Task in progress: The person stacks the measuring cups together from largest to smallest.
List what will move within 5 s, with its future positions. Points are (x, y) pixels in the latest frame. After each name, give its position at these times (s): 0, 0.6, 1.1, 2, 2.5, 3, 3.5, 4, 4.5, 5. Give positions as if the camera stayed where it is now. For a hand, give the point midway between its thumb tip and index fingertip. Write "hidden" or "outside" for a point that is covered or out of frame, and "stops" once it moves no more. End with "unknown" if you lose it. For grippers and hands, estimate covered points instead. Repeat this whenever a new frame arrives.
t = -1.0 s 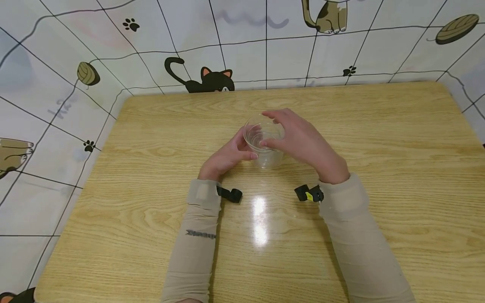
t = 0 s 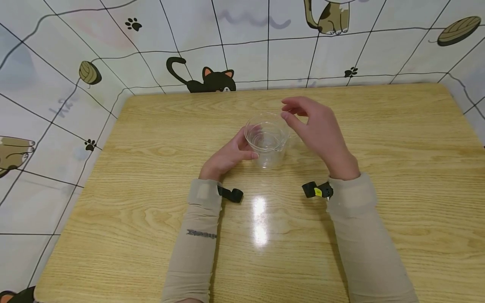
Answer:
right hand: (286, 108) (297, 105) (304, 110) (295, 123) unknown

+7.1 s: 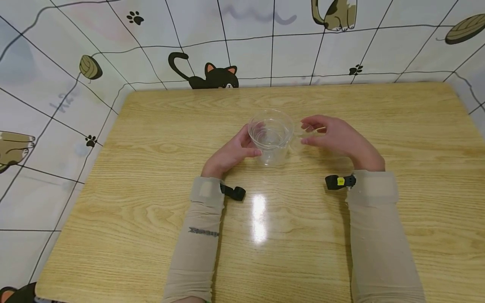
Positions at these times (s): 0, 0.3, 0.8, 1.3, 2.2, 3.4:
smallest clear measuring cup: (299, 136) (299, 135) (300, 132) (300, 128) (303, 117) (315, 95)
right hand: (304, 132) (305, 130) (306, 128) (308, 122) (312, 111) (324, 93)

